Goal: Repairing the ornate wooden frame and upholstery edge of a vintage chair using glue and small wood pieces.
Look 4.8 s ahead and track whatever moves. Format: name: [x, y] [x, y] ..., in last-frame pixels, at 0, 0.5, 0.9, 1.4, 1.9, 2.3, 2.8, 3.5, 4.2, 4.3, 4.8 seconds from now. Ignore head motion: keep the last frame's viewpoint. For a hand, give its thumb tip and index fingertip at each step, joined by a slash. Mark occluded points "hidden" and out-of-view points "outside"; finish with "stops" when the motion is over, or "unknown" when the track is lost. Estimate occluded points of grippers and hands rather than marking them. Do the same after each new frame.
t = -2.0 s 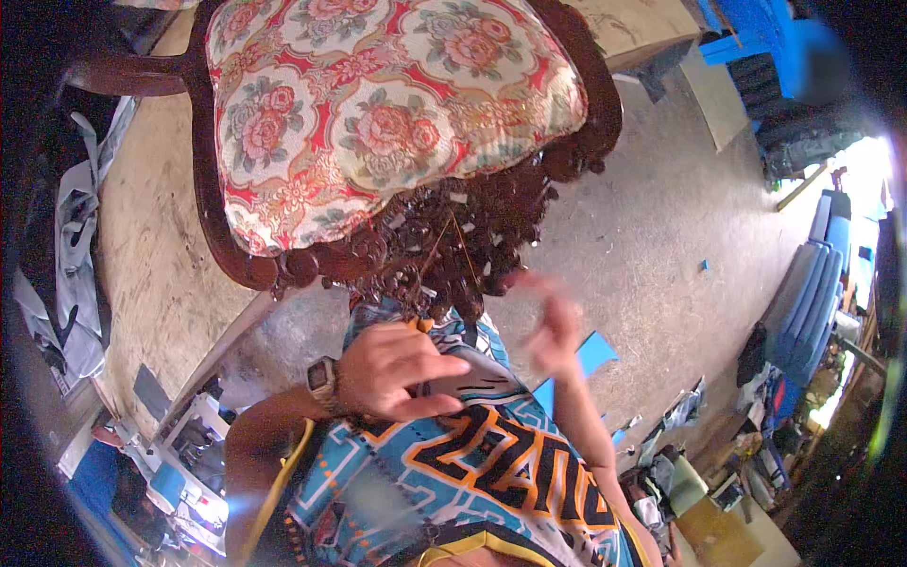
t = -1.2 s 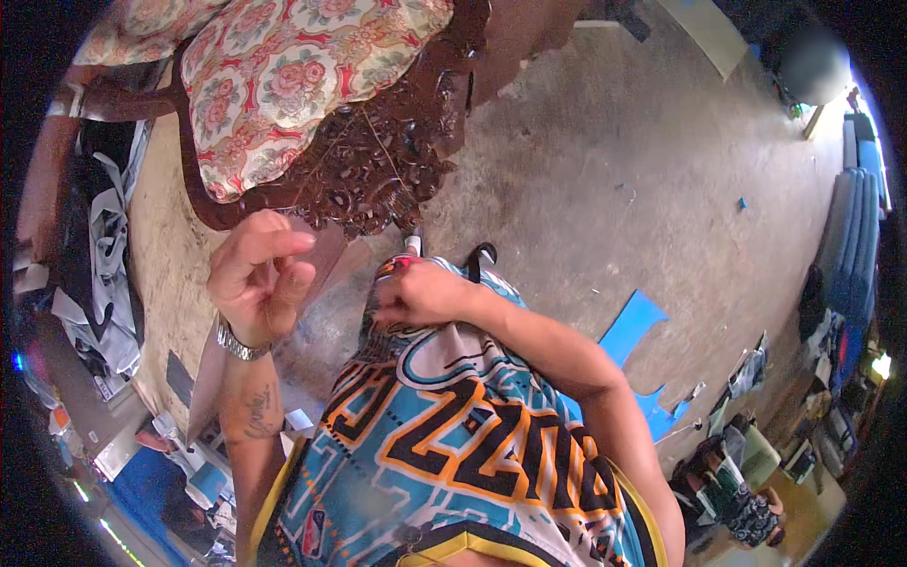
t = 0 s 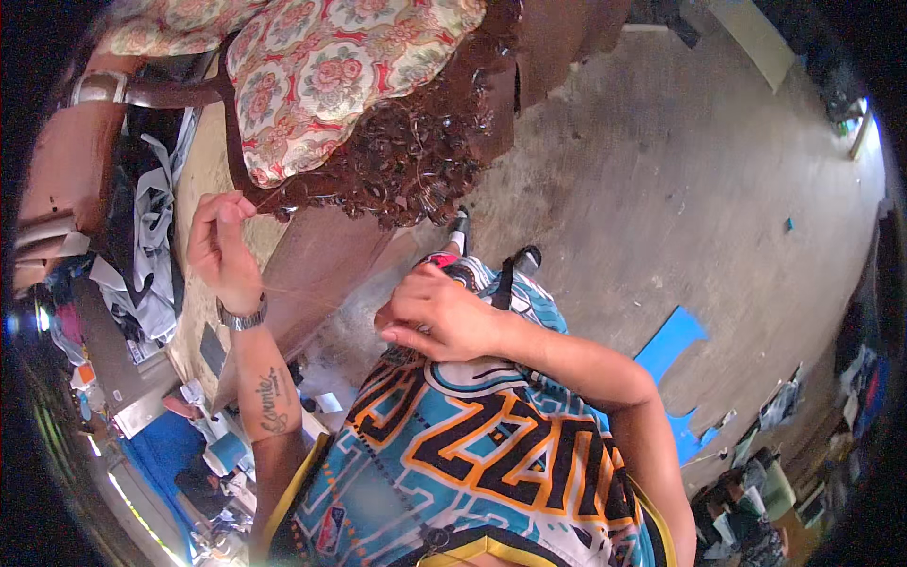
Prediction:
sewing needle with tan thread: [261, 207] [252, 237] [271, 217] [457, 225] [375, 271] [371, 283] [309, 272] [267, 236] [367, 343] [383, 350] [506, 421]
left hand: [228, 206]/[237, 197] [208, 249]/[233, 231] [213, 248]/[242, 233] [222, 182]/[223, 172] [361, 251]/[396, 268] [363, 291]/[364, 256] [299, 278]/[285, 235] [228, 236]/[219, 226] [362, 349]/[364, 294] [378, 350]/[386, 302] [401, 384]/[414, 362]
right hand: [391, 340]/[390, 323] [425, 158]/[442, 146] [457, 168]/[460, 174] [475, 254]/[472, 259] [355, 325]/[361, 319] [381, 341]/[387, 335] [320, 315]/[331, 272] [315, 237]/[313, 243] [368, 344]/[368, 336] [381, 365]/[381, 356] [512, 432]/[496, 438]

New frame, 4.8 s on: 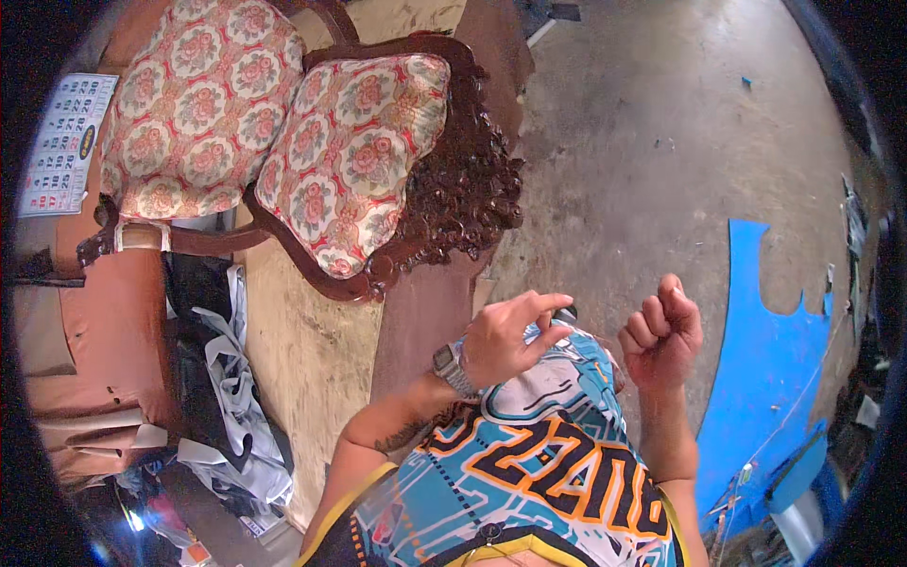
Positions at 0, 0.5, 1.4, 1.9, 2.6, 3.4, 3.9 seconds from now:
sewing needle with tan thread: [666, 283] [790, 380] [731, 514] [703, 321] [521, 161] [496, 135] [494, 134]
left hand: [567, 335]/[567, 297] [383, 156]/[374, 143] [449, 124]/[451, 109] [468, 171]/[458, 170] [446, 201]/[447, 194] [459, 208]/[454, 200] [454, 205]/[451, 199]
right hand: [677, 291]/[671, 311] [825, 403]/[817, 420] [754, 537]/[733, 551] [708, 334]/[701, 331] [523, 166]/[524, 165] [498, 143]/[506, 149] [493, 141]/[503, 144]

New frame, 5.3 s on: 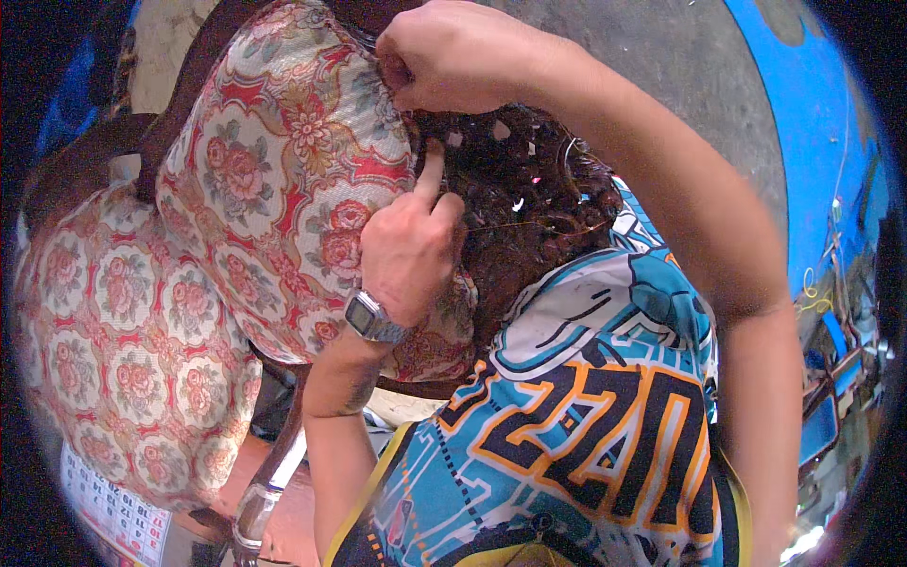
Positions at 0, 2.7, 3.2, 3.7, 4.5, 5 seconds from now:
sewing needle with tan thread: [390, 85] [376, 129] [374, 158] [379, 190] [830, 279] [761, 80]
right hand: [423, 89]/[424, 81] [406, 137]/[392, 131] [396, 154]/[389, 145] [380, 173]/[389, 161] [856, 290]/[846, 295] [776, 91]/[769, 83]

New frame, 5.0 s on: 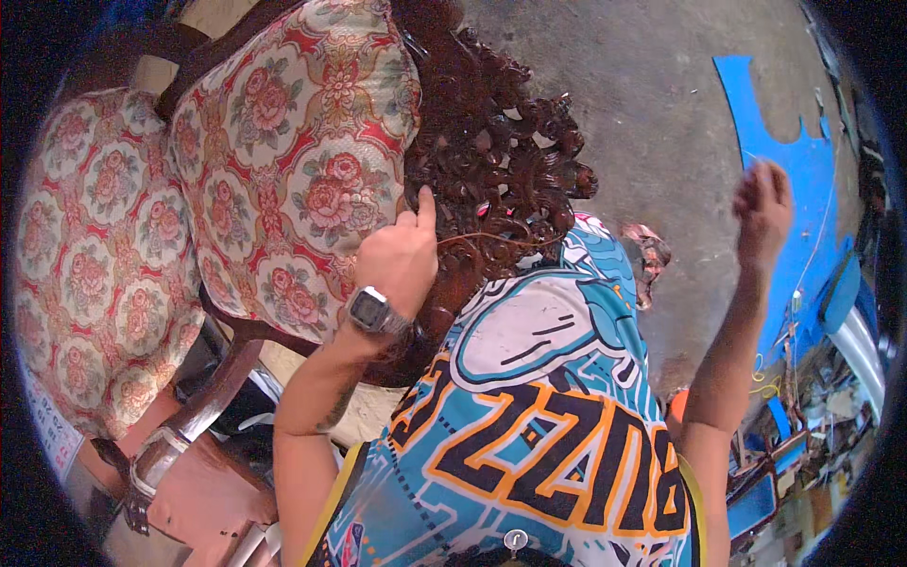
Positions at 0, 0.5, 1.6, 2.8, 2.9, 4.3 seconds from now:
sewing needle with tan thread: [748, 164] [419, 98] [431, 85] [445, 90] [444, 91] hidden
left hand: [418, 237]/[422, 189] [433, 240]/[440, 188] [452, 234]/[453, 183] [455, 233]/[457, 184] [456, 233]/[457, 183] [462, 228]/[462, 184]
right hand: [760, 175]/[755, 168] [431, 101]/[434, 83] [441, 85]/[446, 76] [460, 92]/[460, 87] [459, 93]/[459, 88] [463, 97]/[451, 84]

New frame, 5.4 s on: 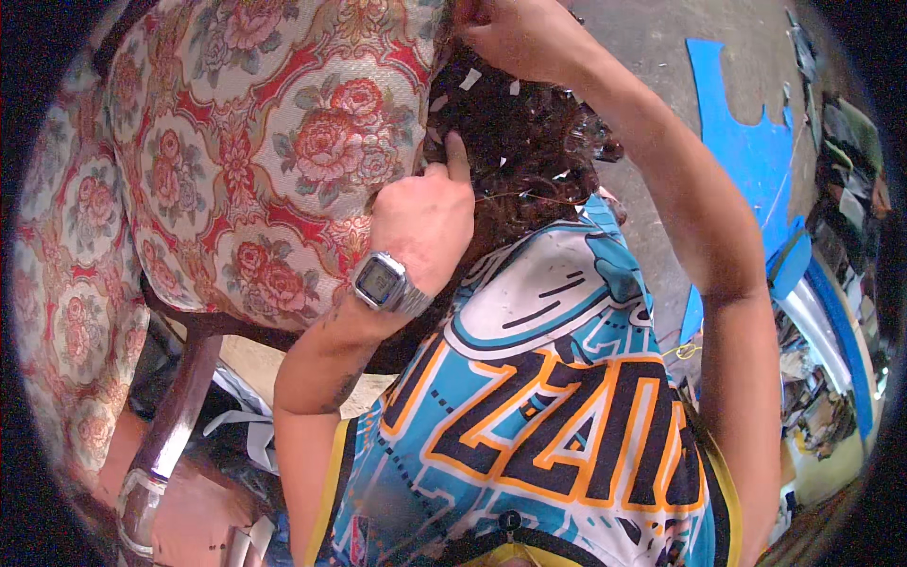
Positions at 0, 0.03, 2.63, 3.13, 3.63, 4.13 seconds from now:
sewing needle with tan thread: [452, 20] [452, 18] [445, 73] [446, 110] [711, 331] hidden
right hand: [473, 27]/[474, 28] [475, 29]/[476, 30] [411, 85]/[419, 74] [415, 103]/[422, 96] [710, 331]/[706, 334] [599, 425]/[599, 428]

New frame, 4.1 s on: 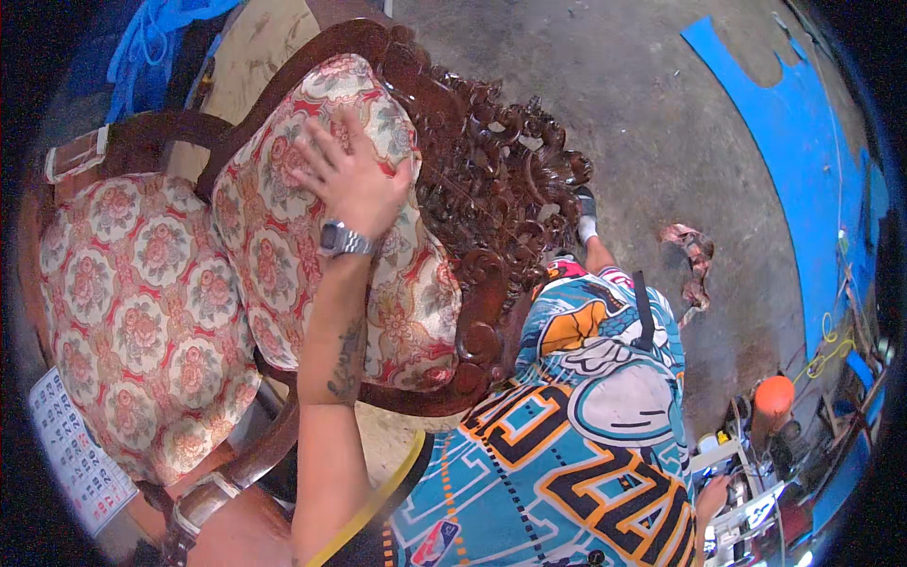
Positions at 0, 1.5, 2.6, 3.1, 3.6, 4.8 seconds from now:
sewing needle with tan thread: hidden [675, 131] [430, 126] stops
left hand: [401, 158]/[338, 107] [414, 191]/[392, 165] [428, 197]/[421, 187] stops
right hand: [721, 476]/[721, 479] [686, 138]/[677, 136] [444, 135]/[441, 130] [447, 133]/[444, 127] [448, 140]/[450, 133] [445, 131]/[445, 126]

